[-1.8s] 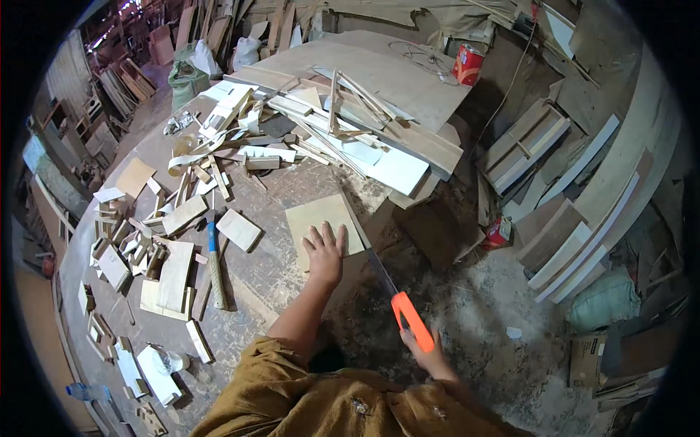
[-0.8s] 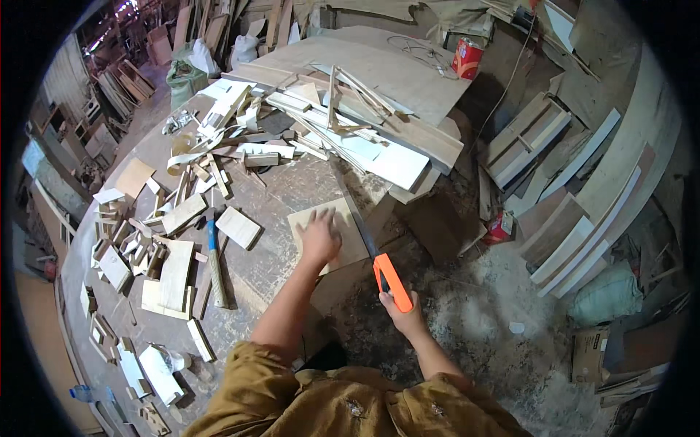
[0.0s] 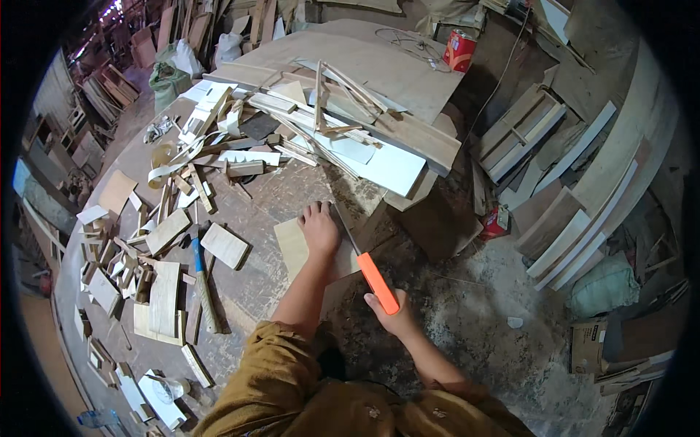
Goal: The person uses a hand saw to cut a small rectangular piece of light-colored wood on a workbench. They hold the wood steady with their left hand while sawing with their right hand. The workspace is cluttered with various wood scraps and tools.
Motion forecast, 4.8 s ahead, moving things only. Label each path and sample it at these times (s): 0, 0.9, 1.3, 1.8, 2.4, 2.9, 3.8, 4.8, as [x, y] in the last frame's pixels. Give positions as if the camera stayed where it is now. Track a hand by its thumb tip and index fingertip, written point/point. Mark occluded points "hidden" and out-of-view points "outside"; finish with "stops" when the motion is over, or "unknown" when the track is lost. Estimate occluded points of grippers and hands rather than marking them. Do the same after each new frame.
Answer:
hand saw with orange handle: [358, 251] [388, 319] [400, 317] [408, 309] [402, 311] [409, 307] [408, 310] [396, 314]
right hand: [370, 299]/[378, 305] [415, 382]/[423, 387] [422, 381]/[424, 383] [446, 362]/[447, 366] [413, 379]/[417, 379] [443, 370]/[445, 374] [431, 384]/[448, 364] [418, 382]/[434, 381]

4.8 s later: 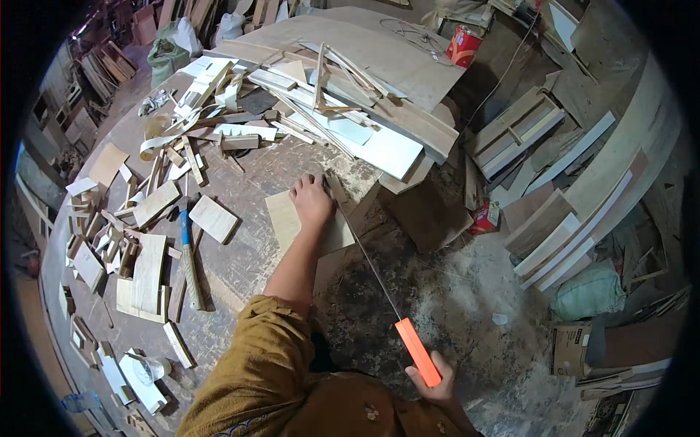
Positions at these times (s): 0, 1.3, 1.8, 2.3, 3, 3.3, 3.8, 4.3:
hand saw with orange handle: [387, 297] [381, 295] [386, 306] [401, 301] [385, 294] [385, 288] stops
right hand: [407, 369]/[423, 369] [395, 363]/[405, 363] [408, 370]/[415, 364] [417, 372]/[422, 373] [399, 360]/[407, 360] [402, 356]/[411, 362] [392, 347]/[397, 352] [392, 347]/[401, 353]

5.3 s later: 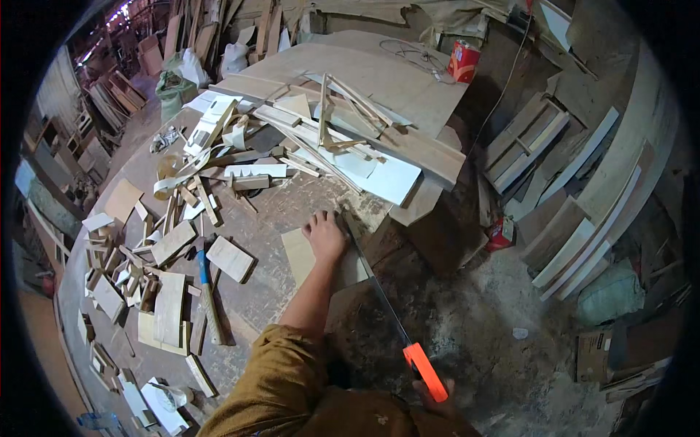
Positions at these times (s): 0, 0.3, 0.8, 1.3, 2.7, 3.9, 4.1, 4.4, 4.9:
hand saw with orange handle: [397, 323] [387, 295] [374, 283] [372, 270] [372, 275] [382, 304] [392, 320] [381, 295] [376, 283]
right hand: [410, 376]/[415, 377] [398, 344]/[408, 351] [382, 329]/[391, 336] [380, 314]/[388, 321] [380, 320]/[387, 329] [394, 355]/[401, 362] [403, 368]/[411, 374] [392, 344]/[400, 349] [389, 334]/[397, 340]

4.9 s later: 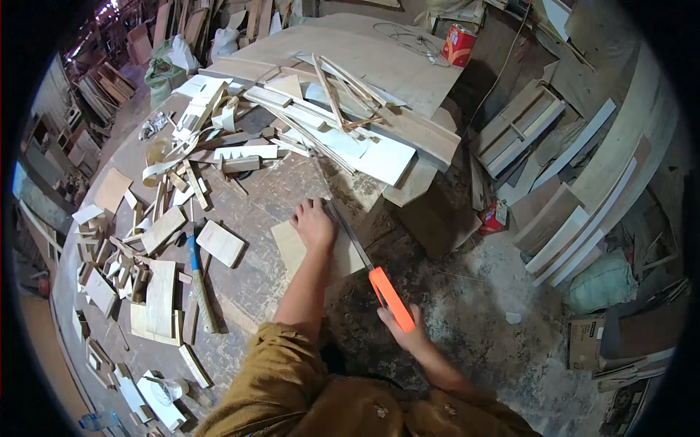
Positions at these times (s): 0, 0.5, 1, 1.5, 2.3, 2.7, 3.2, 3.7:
hand saw with orange handle: [369, 264] [370, 259] [362, 249] [380, 289] [362, 251] [360, 248] [365, 243] [375, 249]
small light-colored plywood panel: [317, 249] [315, 248] [317, 247] [314, 249] [314, 244] [311, 238] [311, 236] [301, 238]
left hand: [321, 211]/[318, 202] [322, 212]/[319, 202] [321, 209]/[319, 202] [320, 213]/[318, 204] [322, 208]/[319, 197] [339, 244]/[322, 214] [328, 257]/[320, 228] [318, 254]/[311, 226]
right hand: [383, 318]/[392, 323] [384, 306]/[391, 312] [376, 295]/[385, 302] [393, 340]/[399, 343] [375, 297]/[383, 296] [375, 289]/[382, 287] [381, 286]/[387, 284] [405, 286]/[412, 287]

